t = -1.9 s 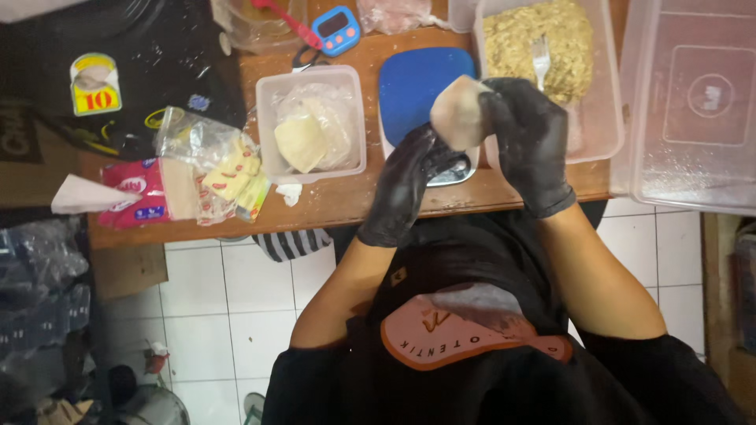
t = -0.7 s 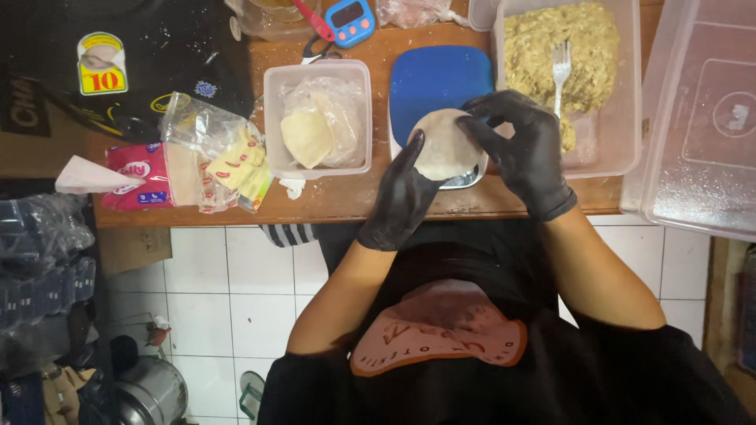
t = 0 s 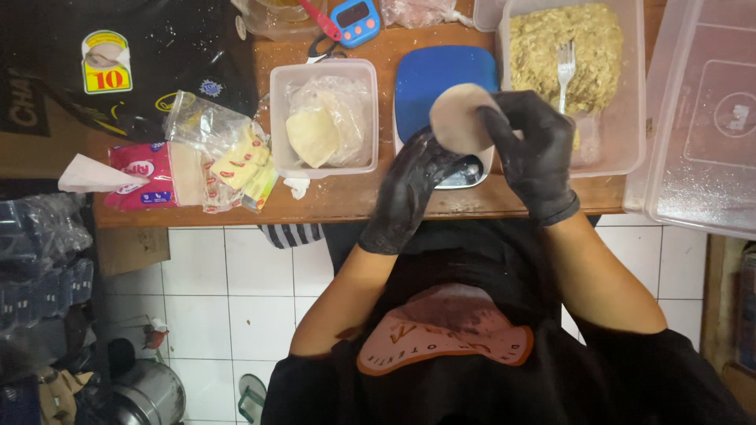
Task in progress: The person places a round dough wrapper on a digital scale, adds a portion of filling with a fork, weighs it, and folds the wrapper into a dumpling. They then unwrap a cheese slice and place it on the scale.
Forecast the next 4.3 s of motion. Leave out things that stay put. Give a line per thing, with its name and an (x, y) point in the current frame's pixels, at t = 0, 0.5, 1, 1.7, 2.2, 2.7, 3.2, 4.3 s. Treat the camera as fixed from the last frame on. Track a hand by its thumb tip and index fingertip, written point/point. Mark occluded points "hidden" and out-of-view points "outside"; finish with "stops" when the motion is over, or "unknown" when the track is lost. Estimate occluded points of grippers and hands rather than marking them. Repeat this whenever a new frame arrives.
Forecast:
round dough wrapper: (463, 118) (441, 132) (465, 128) (478, 122) (479, 118) (481, 96) (470, 99) (439, 95)
metal fork: (563, 92) (563, 92) (570, 69) (618, 27) (595, 61) (582, 66) (583, 78) (510, 112)
left hand: (426, 140)/(443, 123) (432, 111)/(445, 101) (456, 118)/(456, 104) (467, 108)/(474, 90) (465, 105)/(472, 91) (473, 79)/(482, 65) (452, 83)/(458, 69) (396, 81)/(434, 62)
right hand: (483, 106)/(490, 104) (505, 120)/(502, 104) (557, 94)/(563, 102) (641, 57)/(628, 64) (574, 60)/(617, 92) (560, 64)/(587, 94) (568, 82)/(576, 92) (548, 135)/(524, 122)

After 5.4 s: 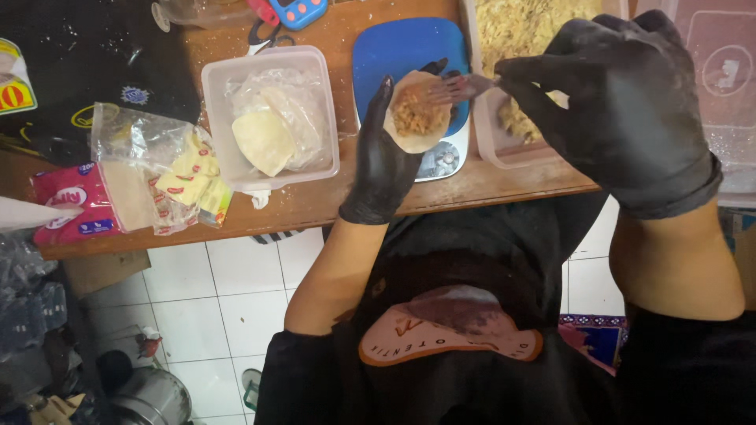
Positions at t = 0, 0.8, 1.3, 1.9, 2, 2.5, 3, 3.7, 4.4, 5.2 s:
round dough wrapper: (418, 112) (406, 120) (398, 128) (401, 131) (408, 119) (398, 83) (398, 69) stops
metal fork: (478, 85) (553, 67) (570, 94) (591, 126) stops
blue digital kitchen timer: (299, 6) (299, 6) (299, 6) (294, 6) (308, 7) (398, 12) (419, 128) (415, 130) (430, 130) (424, 136)
left hand: (386, 83)/(428, 71) (373, 97)/(419, 74) (369, 107)/(408, 82) (390, 127)/(388, 114) (397, 108)/(389, 95) (358, 83)/(358, 48) (381, 109)/(410, 79) (399, 151)/(401, 87) (415, 151)/(405, 94) (407, 153)/(396, 91)
right hand: (506, 80)/(508, 68) (576, 58)/(579, 64) (476, 67)/(480, 44) outside unknown

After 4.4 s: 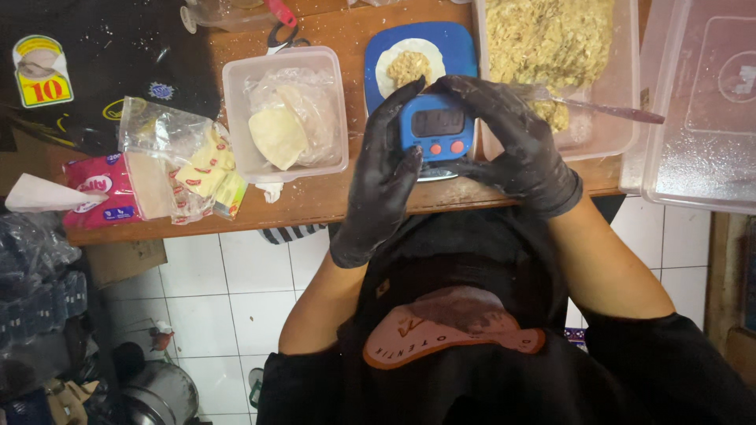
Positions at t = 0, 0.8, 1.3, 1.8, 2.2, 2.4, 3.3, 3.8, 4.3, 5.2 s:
blue digital kitchen timer: (437, 128) (431, 133) (429, 133) (425, 135) (422, 134) (420, 132) (428, 131) (422, 131) stops
left hand: (420, 145)/(413, 90) (414, 148)/(404, 87) (408, 151)/(400, 94) (403, 151)/(393, 95) (401, 152)/(393, 93) (402, 152)/(392, 93) (410, 152)/(401, 92) (403, 153)/(394, 97) stops
right hand: (435, 159)/(456, 87) (426, 167)/(444, 97) (423, 165)/(438, 98) (421, 170)/(435, 98) (416, 163)/(428, 95) (415, 163)/(427, 94) (420, 161)/(434, 90) (414, 160)/(425, 87) stops

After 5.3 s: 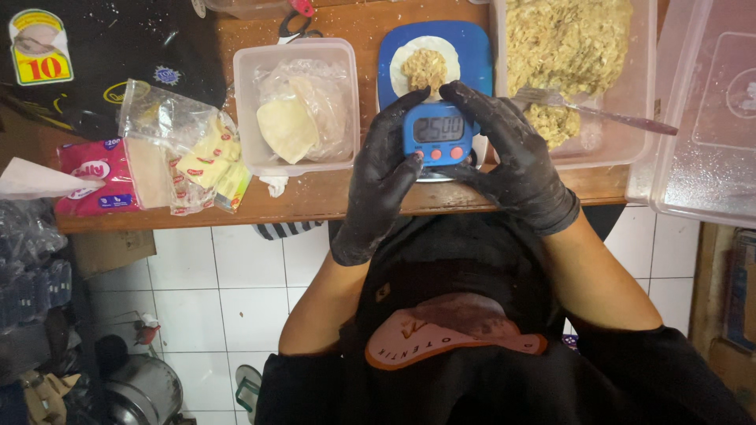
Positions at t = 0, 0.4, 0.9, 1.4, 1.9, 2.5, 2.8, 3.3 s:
blue digital kitchen timer: (438, 133) (439, 132) (439, 132) (440, 132) (441, 137) (430, 147) (426, 148) (440, 131)
left hand: (417, 155)/(411, 95) (420, 153)/(415, 91) (421, 154)/(413, 92) (408, 155)/(411, 87) (405, 141)/(414, 94) (395, 121)/(410, 98) (392, 110)/(408, 93) (410, 139)/(405, 121)
right hand: (428, 160)/(448, 83) (431, 161)/(450, 85) (430, 163)/(451, 85) (438, 167)/(447, 115) (445, 165)/(463, 122) (414, 181)/(443, 107) (415, 178)/(435, 111) (429, 167)/(452, 91)

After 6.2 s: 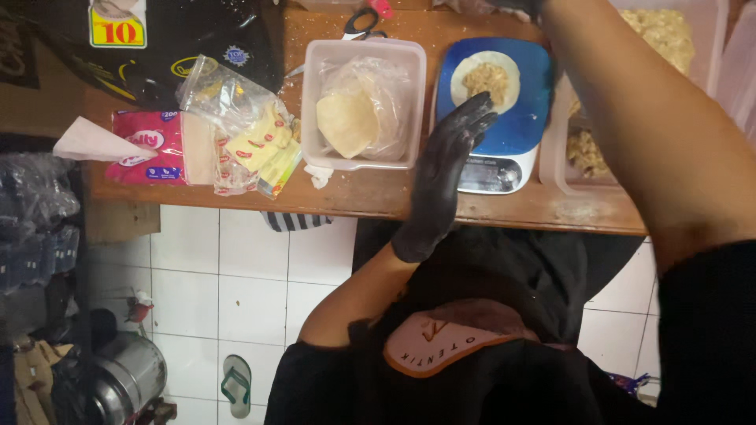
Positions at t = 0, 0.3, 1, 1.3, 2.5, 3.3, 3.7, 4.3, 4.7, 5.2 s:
round dough wrapper: (486, 81) (486, 81) (485, 77) (492, 78) (532, 134) (538, 126) (537, 129) (535, 133) (546, 144) (540, 138)
metal fork: hidden hidden hidden hidden (618, 118) (600, 141) (580, 153) (583, 161) (601, 140) (649, 79)
left hand: (468, 133)/(479, 97) (458, 156)/(472, 136) (462, 161)/(478, 145) (467, 157)/(485, 141) (503, 122)/(530, 99) (518, 113)/(540, 90) (513, 112)/(540, 89) (506, 105)/(536, 89) (518, 113)/(553, 94) (513, 115)/(548, 98)

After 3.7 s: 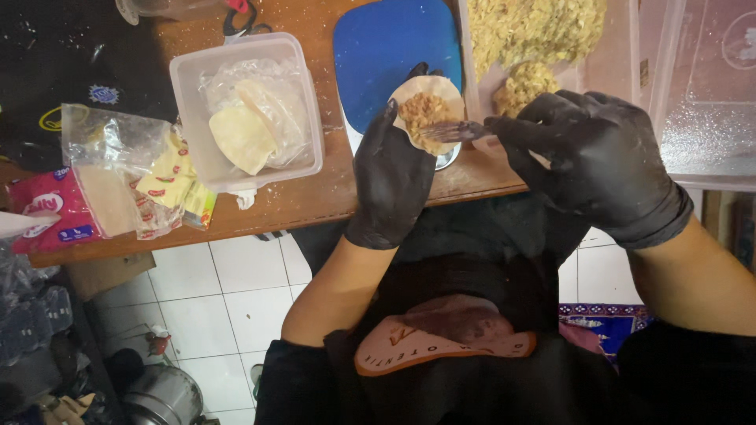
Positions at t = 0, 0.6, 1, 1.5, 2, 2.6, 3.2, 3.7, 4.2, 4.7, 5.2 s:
round dough wrapper: (426, 114) (425, 120) (437, 130) (434, 125) (428, 126) (426, 133) (425, 128) (434, 134) (400, 139) (379, 104) (382, 97)
metal fork: (478, 131) (483, 140) (495, 113) (555, 20) (558, 39) (459, 121) (506, 66) (548, 17) (617, 9) stops
left hand: (390, 105)/(420, 68) (384, 97)/(416, 69) (399, 104)/(433, 72) (395, 106)/(434, 75) (391, 106)/(428, 74) (383, 111)/(425, 85) (388, 89)/(421, 75) (399, 112)/(434, 83) (364, 117)/(395, 83) (338, 121)/(343, 82) (337, 130)/(333, 81)
right hand: (511, 130)/(490, 126) (504, 142)/(497, 131) (534, 125)/(522, 111) (578, 31)/(578, 40) (590, 33)/(585, 41) (492, 113)/(482, 123) unknown

